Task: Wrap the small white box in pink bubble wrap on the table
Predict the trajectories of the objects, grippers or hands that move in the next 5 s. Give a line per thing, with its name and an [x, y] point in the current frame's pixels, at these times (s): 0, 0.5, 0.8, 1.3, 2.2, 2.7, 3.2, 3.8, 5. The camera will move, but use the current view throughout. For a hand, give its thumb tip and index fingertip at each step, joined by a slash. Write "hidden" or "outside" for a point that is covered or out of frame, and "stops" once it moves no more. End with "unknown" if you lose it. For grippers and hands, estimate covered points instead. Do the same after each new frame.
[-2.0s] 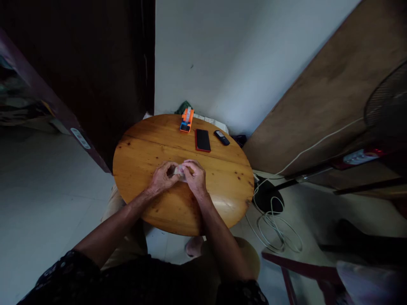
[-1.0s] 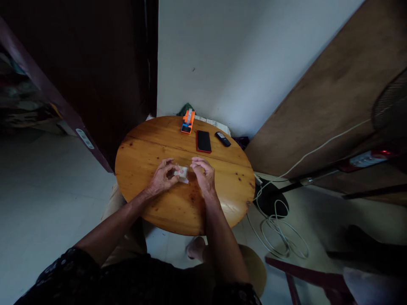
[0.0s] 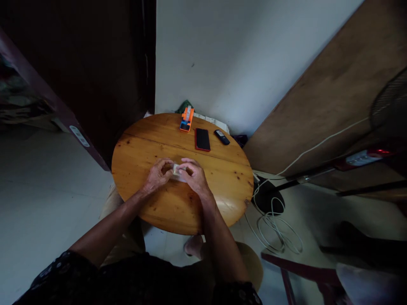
pink bubble wrap sheet: [177, 173] [179, 174] [181, 178] [180, 177] [177, 181] [182, 170] [183, 166] [186, 170] [176, 172]
left hand: [172, 171]/[173, 165] [177, 174]/[172, 160] [181, 180]/[178, 162] [180, 179]/[178, 161] [175, 173]/[179, 164] [173, 168]/[170, 157] [158, 161]/[157, 159] [176, 177]/[186, 160] [176, 198]/[179, 199]
right hand: [180, 170]/[178, 169] [187, 164]/[184, 166] [198, 159]/[195, 160] [191, 175]/[187, 161] [181, 166]/[184, 165] [196, 161]/[196, 166] [204, 162]/[203, 160] [204, 164]/[204, 159] [202, 162]/[201, 155]

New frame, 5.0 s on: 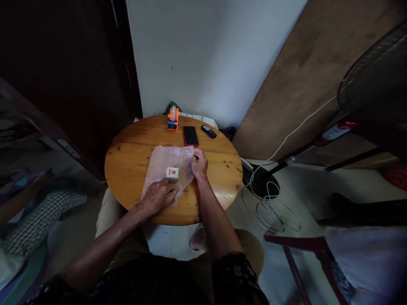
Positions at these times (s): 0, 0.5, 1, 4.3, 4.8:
small white box with red logo: [172, 175] [172, 175] [191, 164] [210, 160] [210, 160]
left hand: [171, 193]/[174, 194] [178, 201]/[182, 193] [178, 201]/[182, 193] unknown
right hand: [192, 156]/[190, 151] [192, 155]/[191, 150] [193, 169]/[192, 157] [194, 187]/[192, 179] [191, 184]/[194, 178]

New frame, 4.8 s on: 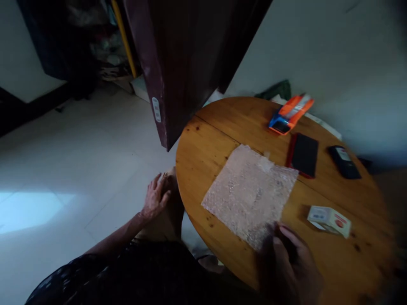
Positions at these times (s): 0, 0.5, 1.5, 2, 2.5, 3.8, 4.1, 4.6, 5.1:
pink bubble wrap sheet: [251, 195] [251, 195] [251, 195] [247, 186] [251, 192] [240, 191] [243, 192] [246, 196] [248, 199]
small white box with red logo: [329, 221] [329, 221] [334, 224] [290, 200] [281, 213] [257, 196] [257, 197] stops
left hand: [168, 191]/[166, 177] [165, 193]/[163, 177] [218, 212]/[227, 203] [235, 224]/[249, 208] [237, 221]/[247, 211] [249, 251]/[256, 236] [247, 251]/[254, 238] [241, 248]/[254, 235] [223, 223]/[225, 224]
right hand: [276, 238]/[279, 227] [278, 240]/[279, 229] [324, 229]/[342, 212] [284, 209]/[289, 187] [278, 218]/[277, 200] [251, 203]/[263, 183] [255, 204]/[263, 186] [256, 205]/[266, 186] [255, 206]/[266, 186]

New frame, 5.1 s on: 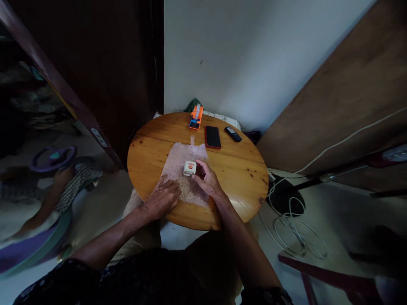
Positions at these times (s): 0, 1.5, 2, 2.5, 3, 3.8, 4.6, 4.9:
pink bubble wrap sheet: [185, 173] [186, 173] [193, 163] [194, 164] [193, 164] [194, 164] [189, 161] [189, 160]
left hand: [176, 197]/[179, 198] [173, 195]/[175, 197] [182, 161]/[185, 162] [190, 166]/[192, 152] [193, 170]/[194, 166] [191, 168]/[192, 163] [170, 160]/[165, 158] [174, 166]/[170, 169]
right hand: [193, 176]/[194, 161] [194, 177]/[193, 163] [210, 169]/[202, 159] [202, 169]/[201, 165] [203, 168]/[202, 166] [205, 170]/[205, 162] [190, 176]/[187, 169] [190, 176]/[187, 169]

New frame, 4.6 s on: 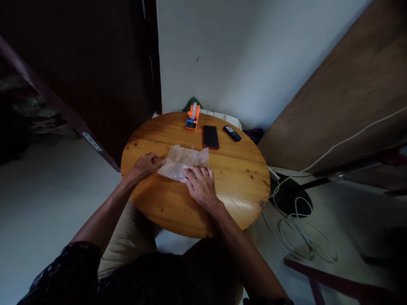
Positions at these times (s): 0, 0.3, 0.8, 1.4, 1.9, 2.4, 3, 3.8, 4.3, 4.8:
pink bubble wrap sheet: [184, 163] [184, 162] [188, 161] [195, 163] [197, 166] [191, 164] [192, 164] [185, 162] stops
left hand: [164, 162]/[160, 160] [168, 169]/[164, 171] [172, 167]/[170, 167] [185, 177]/[185, 180] [187, 174]/[189, 175] [186, 175]/[187, 175] [186, 174]/[187, 174] [187, 174]/[188, 174] [185, 177]/[187, 162] [186, 174]/[184, 163]
right hand: [185, 178]/[183, 171] [185, 178]/[182, 171] [186, 177]/[180, 172] [200, 180]/[197, 171] [203, 179]/[210, 171] [201, 169]/[205, 165] [201, 176]/[202, 175] [189, 171]/[189, 173] [186, 178]/[183, 173] [189, 182]/[184, 173]

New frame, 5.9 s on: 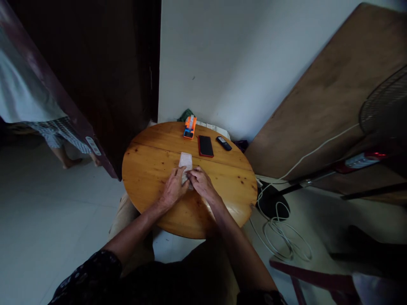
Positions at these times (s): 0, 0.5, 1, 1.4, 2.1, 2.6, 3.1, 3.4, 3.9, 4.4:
pink bubble wrap sheet: [186, 167] [185, 169] [186, 169] [186, 169] [187, 173] [185, 183] [186, 183] [187, 183] [188, 180] [188, 180]
left hand: [185, 181]/[186, 167] [186, 180]/[189, 172] [187, 181]/[191, 175] [186, 181]/[191, 175] [184, 180]/[182, 169] [183, 185]/[184, 179] [186, 185]/[185, 178] [188, 185]/[186, 175] [190, 181]/[186, 164] [190, 180]/[185, 163]
right hand: [188, 174]/[184, 176] [192, 173]/[187, 171] [195, 168]/[193, 168] [186, 165]/[186, 162] [189, 173]/[190, 171] [187, 192]/[186, 182] [188, 188]/[188, 182] [191, 181]/[190, 185] [192, 175]/[189, 175] [190, 167]/[189, 170]

